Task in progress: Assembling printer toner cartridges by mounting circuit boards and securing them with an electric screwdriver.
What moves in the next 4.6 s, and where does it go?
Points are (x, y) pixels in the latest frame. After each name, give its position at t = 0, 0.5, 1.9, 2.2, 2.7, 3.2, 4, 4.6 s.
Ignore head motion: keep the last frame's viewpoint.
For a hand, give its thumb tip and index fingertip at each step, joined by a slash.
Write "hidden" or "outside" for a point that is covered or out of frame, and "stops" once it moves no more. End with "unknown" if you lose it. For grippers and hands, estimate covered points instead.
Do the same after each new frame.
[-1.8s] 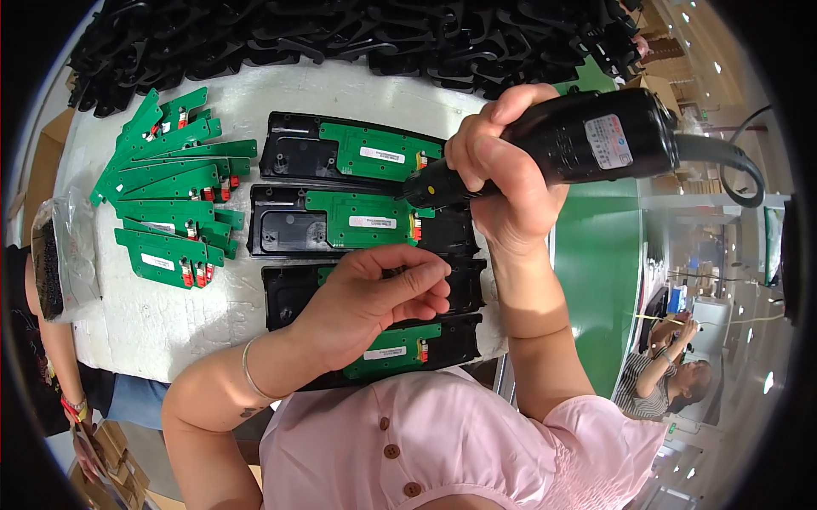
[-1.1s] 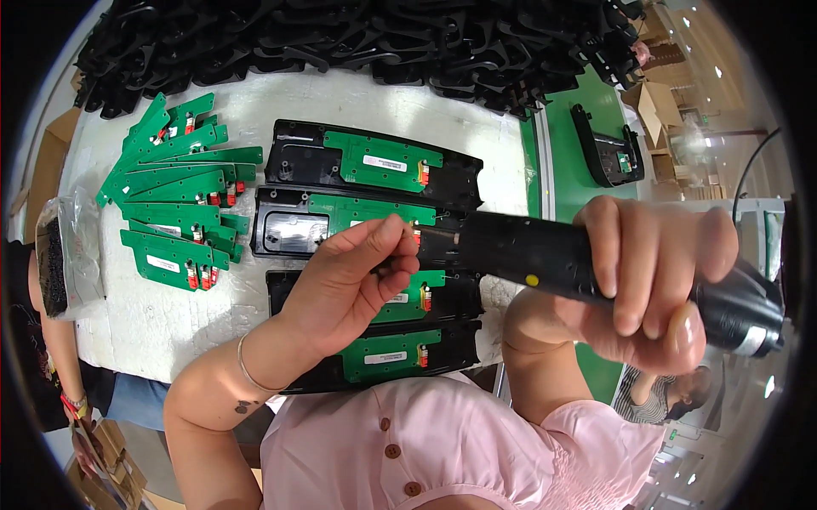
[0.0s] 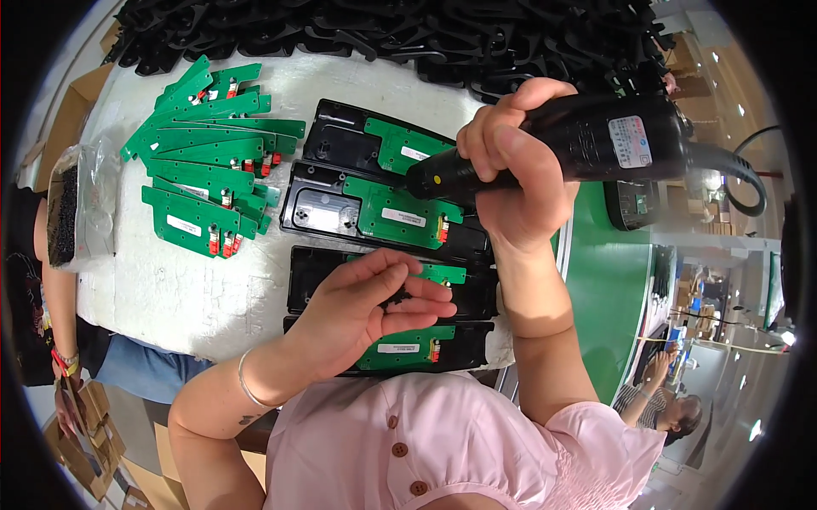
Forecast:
black electric screwdriver: (549, 144) (526, 116) (488, 89) (461, 82) (568, 252) (577, 286) (530, 142) (607, 306)
handful of small black screws: (393, 298) (365, 291) (359, 308) (350, 294) (336, 271) (355, 281) (367, 291) (382, 296)
left hand: (398, 261)/(427, 273) (382, 239)/(408, 253) (366, 266)/(395, 271) (353, 256)/(375, 244) (327, 226)/(354, 225) (346, 231)/(380, 237) (400, 285)/(416, 291) (376, 254)/(396, 246)
right hand: (514, 136)/(520, 92) (471, 115)/(483, 85) (415, 95)/(422, 57) (374, 104)/(390, 66) (648, 297)/(710, 208) (643, 352)/(695, 287) (475, 141)/(487, 106) (664, 376)/(715, 323)

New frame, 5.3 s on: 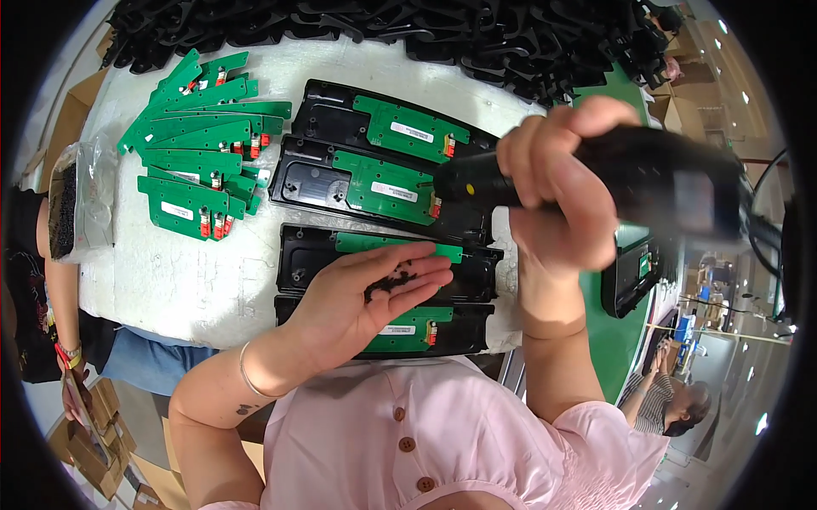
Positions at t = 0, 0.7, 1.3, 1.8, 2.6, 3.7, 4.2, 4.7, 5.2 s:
black electric screwdriver: (587, 178) (562, 132) (616, 333) (584, 202) (618, 319) (550, 164) (578, 216) (597, 337) (543, 220)
handful of small black screws: (389, 280) (370, 262) (398, 293) (420, 317) hidden (374, 293) (377, 296) stops
left hand: (393, 236)/(428, 243) (401, 251)/(414, 246) (407, 250)/(432, 252) (424, 285)/(454, 284) (402, 259)/(423, 258) (403, 284)/(420, 293) (363, 252)/(385, 250) (363, 245)/(386, 256) (380, 250)/(426, 259)
right hand: (562, 165)/(594, 114) (509, 126)/(522, 96) (657, 423)/(709, 356) (543, 195)/(560, 147) (653, 375)/(716, 333) (485, 159)/(503, 118) (536, 209)/(572, 170) (657, 432)/(726, 354) (518, 220)/(562, 137)

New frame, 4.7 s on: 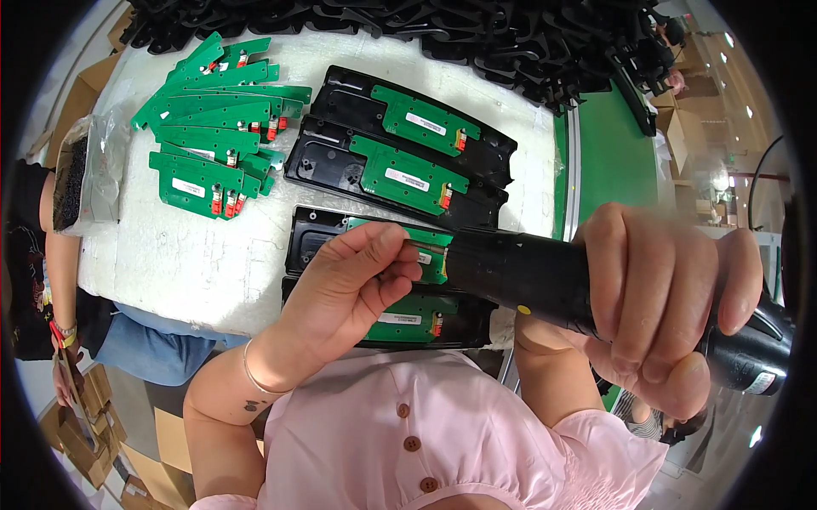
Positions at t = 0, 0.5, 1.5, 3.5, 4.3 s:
black electric screwdriver: (613, 293) (558, 185) (604, 302) (580, 366) (543, 227)
handful of small black screws: (388, 282) (390, 285) hidden (404, 327) (367, 318)
left hand: (377, 226)/(398, 238) (392, 234)/(436, 245) (374, 247)/(399, 247) (399, 285)/(436, 281) (396, 306)/(414, 303)
right hand: (678, 381)/(732, 304) (537, 184)/(573, 114) (655, 371)/(734, 309) (592, 417)/(668, 354) (452, 228)/(478, 184)

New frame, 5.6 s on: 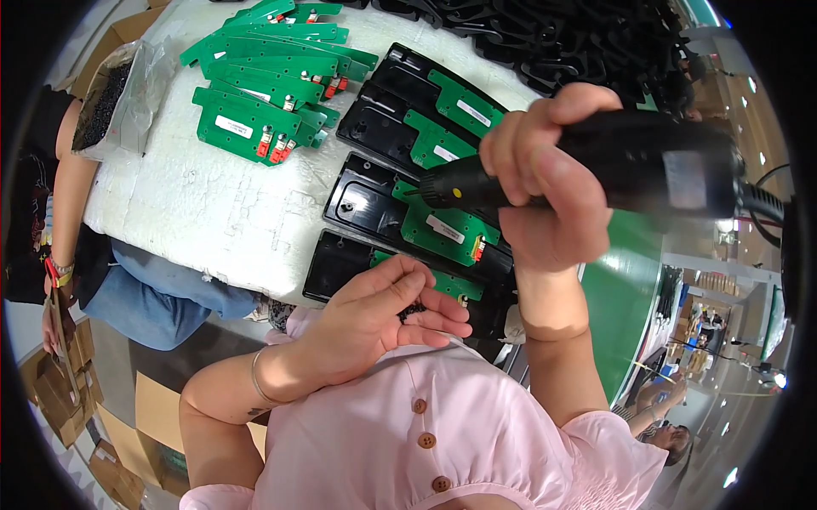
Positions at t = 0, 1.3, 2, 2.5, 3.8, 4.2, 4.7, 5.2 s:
black electric screwdriver: (581, 166) (633, 303) (595, 242) (572, 239) (599, 266) (594, 261) (628, 347) (631, 272)
handful of small black screws: (411, 310) hidden (423, 312) (400, 295) hidden (422, 301) (443, 305) (461, 307)
left hand: (413, 268)/(442, 284) (401, 235)/(420, 238) (434, 276)/(466, 283) (440, 290)/(449, 304) (451, 293)/(473, 296) (457, 303)/(466, 304) (450, 268)/(466, 272) (474, 273)/(494, 282)
right hand: (555, 153)/(562, 95) (694, 384)/(739, 321) (567, 244)/(597, 185) (493, 239)/(531, 194) (572, 268)/(597, 217) (532, 254)/(564, 217) (662, 419)/(702, 379) (628, 283)/(653, 241)

